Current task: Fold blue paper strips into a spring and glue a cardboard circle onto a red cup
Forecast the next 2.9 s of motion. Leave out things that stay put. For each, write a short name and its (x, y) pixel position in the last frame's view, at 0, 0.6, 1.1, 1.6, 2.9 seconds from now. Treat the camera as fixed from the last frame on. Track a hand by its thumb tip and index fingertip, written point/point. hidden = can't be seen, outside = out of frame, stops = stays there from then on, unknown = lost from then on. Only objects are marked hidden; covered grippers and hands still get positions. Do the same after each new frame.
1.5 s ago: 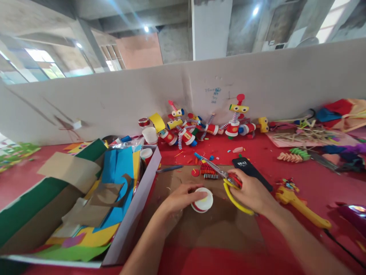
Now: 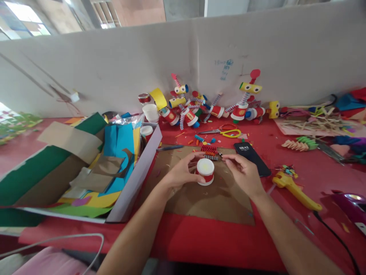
red and white paper cup: (205, 172) (204, 175) (205, 181) (208, 182) (208, 177)
left hand: (206, 180)/(205, 155) (200, 161)/(202, 158) (202, 166)/(202, 163) (204, 166)/(202, 166) (196, 159)/(195, 162)
right hand: (227, 160)/(222, 157) (211, 176)/(209, 160) (214, 178)/(208, 162) (216, 177)/(211, 161) (212, 179)/(212, 157)

